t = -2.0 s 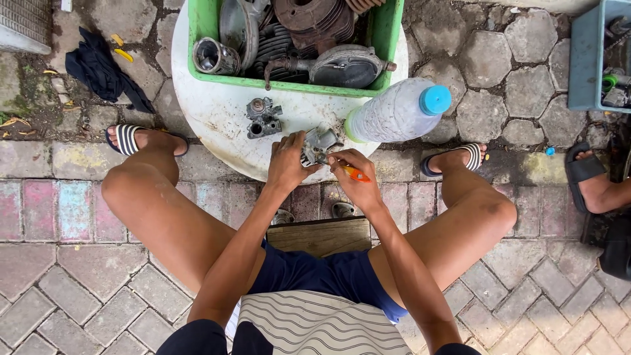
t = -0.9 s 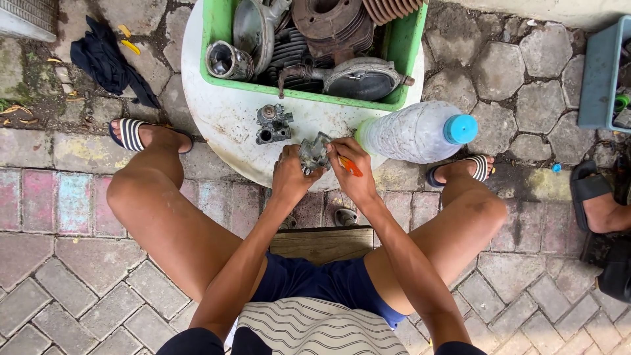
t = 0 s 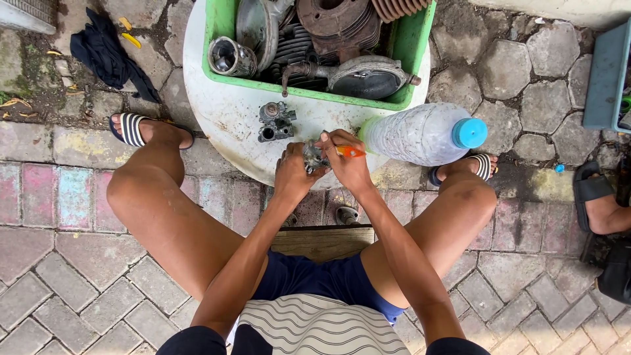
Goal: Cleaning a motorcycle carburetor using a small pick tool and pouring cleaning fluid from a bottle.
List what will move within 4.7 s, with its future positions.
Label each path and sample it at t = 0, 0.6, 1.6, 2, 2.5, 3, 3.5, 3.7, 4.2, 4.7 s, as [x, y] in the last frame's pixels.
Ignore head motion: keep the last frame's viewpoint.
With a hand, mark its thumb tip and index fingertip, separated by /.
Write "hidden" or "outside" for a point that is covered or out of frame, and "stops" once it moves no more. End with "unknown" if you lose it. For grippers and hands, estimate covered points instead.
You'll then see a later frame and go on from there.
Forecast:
right hand: [325, 135]/[322, 152] [323, 137]/[323, 149] [327, 139]/[327, 153] [328, 141]/[329, 156] [327, 143]/[331, 158] [326, 142]/[331, 154] [332, 139]/[333, 156] [330, 141]/[334, 155] [325, 145]/[329, 153] [322, 137]/[325, 155]

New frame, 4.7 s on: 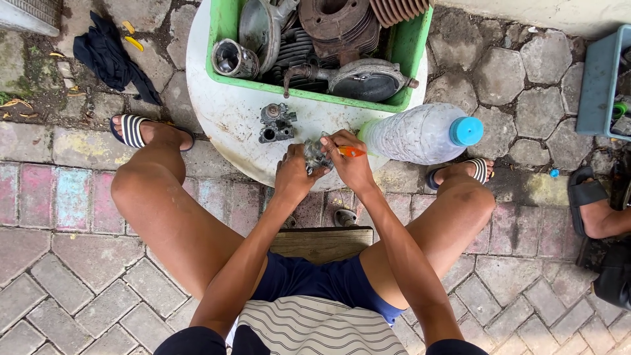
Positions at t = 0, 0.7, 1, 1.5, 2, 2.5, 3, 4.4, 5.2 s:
orange-handled pick tool: [344, 150] [343, 148] [347, 146] [344, 149] [345, 146] [349, 144] [346, 142] [330, 163] [338, 168]
right hand: [323, 138]/[326, 155] [325, 132]/[325, 149] [326, 132]/[323, 149] [323, 135]/[326, 154] [326, 134]/[328, 153] [325, 132]/[326, 150] [324, 132]/[326, 151] [306, 153]/[317, 166] [320, 162]/[331, 176]

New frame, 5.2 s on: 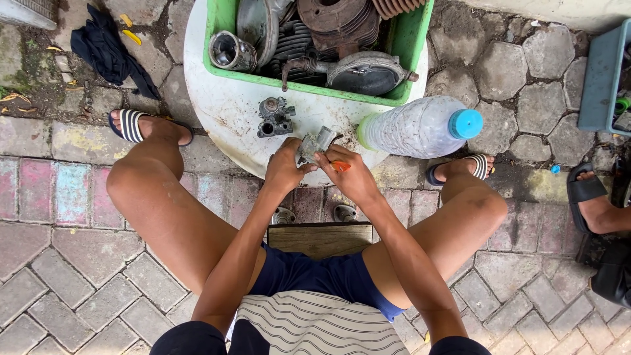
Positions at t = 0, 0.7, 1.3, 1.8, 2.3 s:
orange-handled pick tool: [336, 163] [344, 185] [364, 173] stops
right hand: [318, 157]/[329, 171] [327, 172]/[327, 175] [345, 156]/[335, 162] [338, 158]/[338, 165] [345, 156]/[339, 172]

